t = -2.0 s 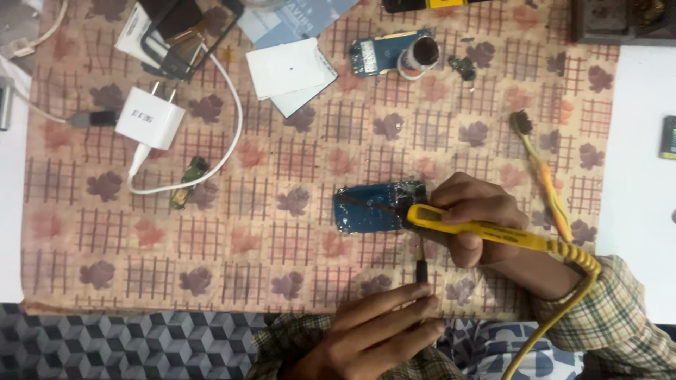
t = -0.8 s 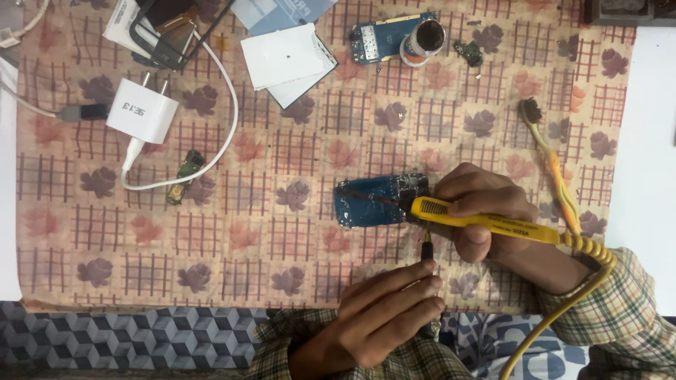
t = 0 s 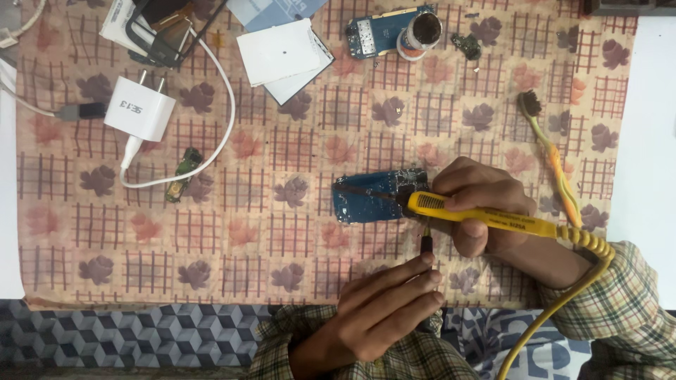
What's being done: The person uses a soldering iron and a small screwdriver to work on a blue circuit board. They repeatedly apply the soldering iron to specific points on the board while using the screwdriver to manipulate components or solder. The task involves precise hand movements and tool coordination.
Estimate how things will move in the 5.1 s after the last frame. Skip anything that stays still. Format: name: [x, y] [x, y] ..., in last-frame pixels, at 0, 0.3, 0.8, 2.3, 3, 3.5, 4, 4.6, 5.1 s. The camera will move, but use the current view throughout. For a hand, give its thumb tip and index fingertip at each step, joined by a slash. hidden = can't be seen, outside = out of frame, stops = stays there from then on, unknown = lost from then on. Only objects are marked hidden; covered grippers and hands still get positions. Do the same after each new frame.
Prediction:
yellow soldering iron: [473, 214] [474, 215] [474, 215] [470, 218] [469, 217] [475, 215] [554, 176] [530, 113] [517, 111]
small black and green screwdriver: [427, 259] [425, 259] [429, 262] [424, 253] [423, 252] [425, 253] [424, 254] [413, 264] [404, 255]
left hand: [442, 302]/[441, 290] [441, 300]/[438, 289] [440, 314]/[439, 302] [442, 284]/[440, 274] [441, 283]/[441, 274] [444, 283]/[442, 273] [441, 280]/[441, 275] [439, 301]/[436, 300] [430, 286]/[427, 282]
right hand: [470, 228]/[459, 196] [473, 232]/[461, 198] [474, 233]/[469, 205] [468, 231]/[455, 201] [467, 234]/[454, 203] [479, 227]/[462, 198] [560, 179]/[564, 162] [527, 126]/[542, 100] [500, 111]/[524, 88]

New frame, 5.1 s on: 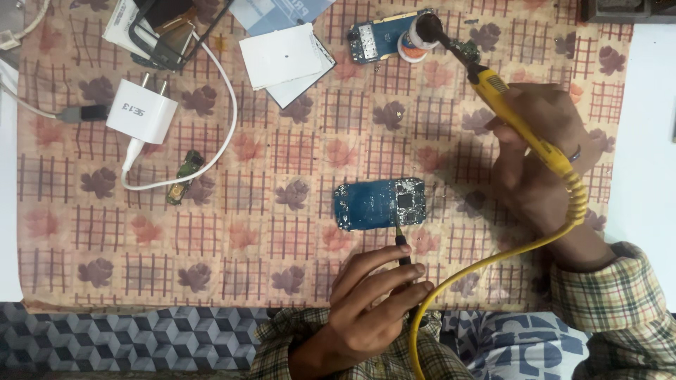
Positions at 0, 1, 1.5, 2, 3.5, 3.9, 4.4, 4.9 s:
yellow soldering iron: [513, 116] [552, 186] [552, 185] [549, 195] [538, 242] [548, 240] [544, 234] [551, 228]
small black and green screwdriver: [405, 260] [319, 245] [320, 242] [321, 243] [365, 166] [333, 155] [334, 164] [340, 165]
left hand: [430, 290]/[427, 286] [331, 244]/[327, 239] [331, 241]/[328, 235] [333, 241]/[328, 234] [373, 172]/[376, 170] [341, 151]/[342, 150] [346, 167]/[350, 160] [351, 170]/[356, 162]
right hand: [497, 116]/[519, 94] [563, 183]/[566, 179] [572, 184]/[569, 176] [563, 192]/[559, 196] [518, 232]/[516, 224] [533, 233]/[530, 229] [529, 234]/[530, 221] [541, 226]/[578, 217]

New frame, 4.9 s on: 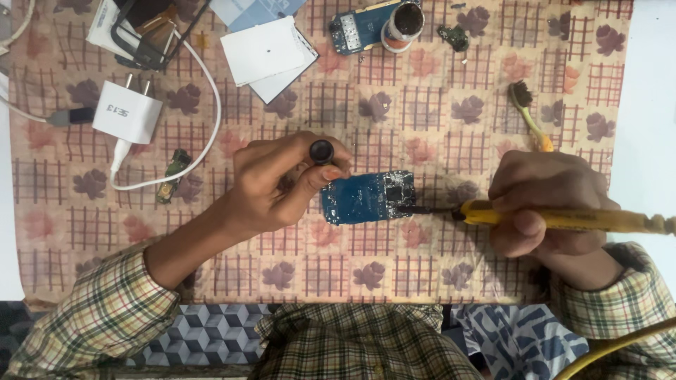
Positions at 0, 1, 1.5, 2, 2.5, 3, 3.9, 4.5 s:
yellow soldering iron: [536, 216] [535, 225] [530, 235] stops
small black and green screwdriver: [323, 161] [330, 153] [338, 160] [336, 157] [336, 155] [337, 154] [374, 238] [372, 236]
left hand: [334, 166]/[339, 157] [334, 160]/[330, 136] [345, 172]/[334, 148] [342, 168]/[335, 140] [340, 167]/[334, 136] [342, 165]/[335, 134] [361, 231]/[354, 236] [361, 231]/[352, 234]
right hand: [526, 214]/[561, 203] [512, 225]/[515, 212] [496, 224]/[509, 206] [498, 231]/[512, 210] [499, 227]/[511, 209] [499, 229]/[510, 211] [503, 226]/[507, 207] [510, 230]/[510, 209]

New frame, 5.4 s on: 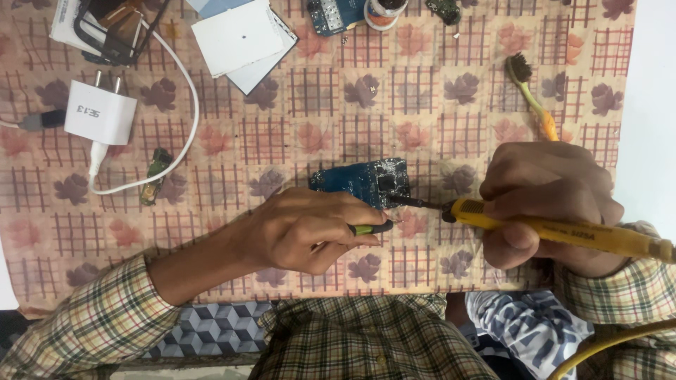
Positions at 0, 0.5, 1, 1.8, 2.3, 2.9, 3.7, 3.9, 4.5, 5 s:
small black and green screwdriver: [364, 229] [367, 231] [369, 237] [375, 255] [386, 271] [389, 266] [390, 275] [391, 275] [397, 271] [394, 269]
left hand: [364, 230]/[346, 225] [367, 236]/[349, 228] [366, 234]/[355, 246] [373, 251]/[365, 288] [384, 304]/[387, 326] [392, 323]/[387, 305] [388, 314]/[374, 301] [384, 318]/[371, 300] [387, 302]/[372, 284] [389, 298]/[372, 281]
right hand: [501, 220]/[508, 194] [504, 215]/[507, 188] [508, 222]/[512, 192] [504, 219]/[510, 190] [506, 220]/[510, 193] [504, 219]/[510, 187] [515, 217]/[513, 196] [512, 222]/[513, 191] [514, 221]/[515, 190] [509, 220]/[515, 185]

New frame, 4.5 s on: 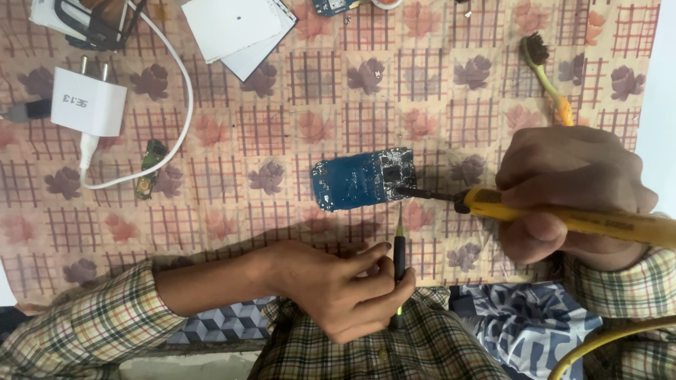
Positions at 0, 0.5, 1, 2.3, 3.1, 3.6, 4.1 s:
right hand: [528, 216]/[529, 182] [522, 215]/[529, 176] [528, 212]/[528, 179] [533, 213]/[530, 176] [537, 211]/[536, 184] [541, 211]/[542, 188] [530, 203]/[539, 177]

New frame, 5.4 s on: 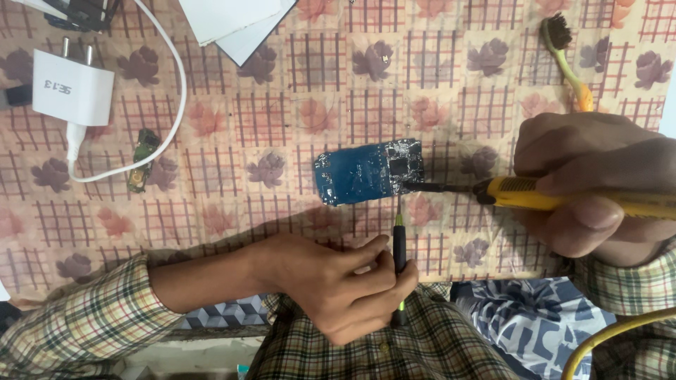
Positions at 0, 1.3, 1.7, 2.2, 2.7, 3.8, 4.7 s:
left hand: [396, 288]/[376, 270] [391, 295]/[369, 274] [393, 289]/[368, 274] [395, 287]/[367, 275] [395, 284]/[356, 268] stops
right hand: [550, 196]/[567, 196] [532, 193]/[558, 205] [516, 204]/[543, 222] [527, 193]/[561, 208] [529, 197]/[561, 208] [524, 196]/[560, 208] [519, 197]/[557, 210]

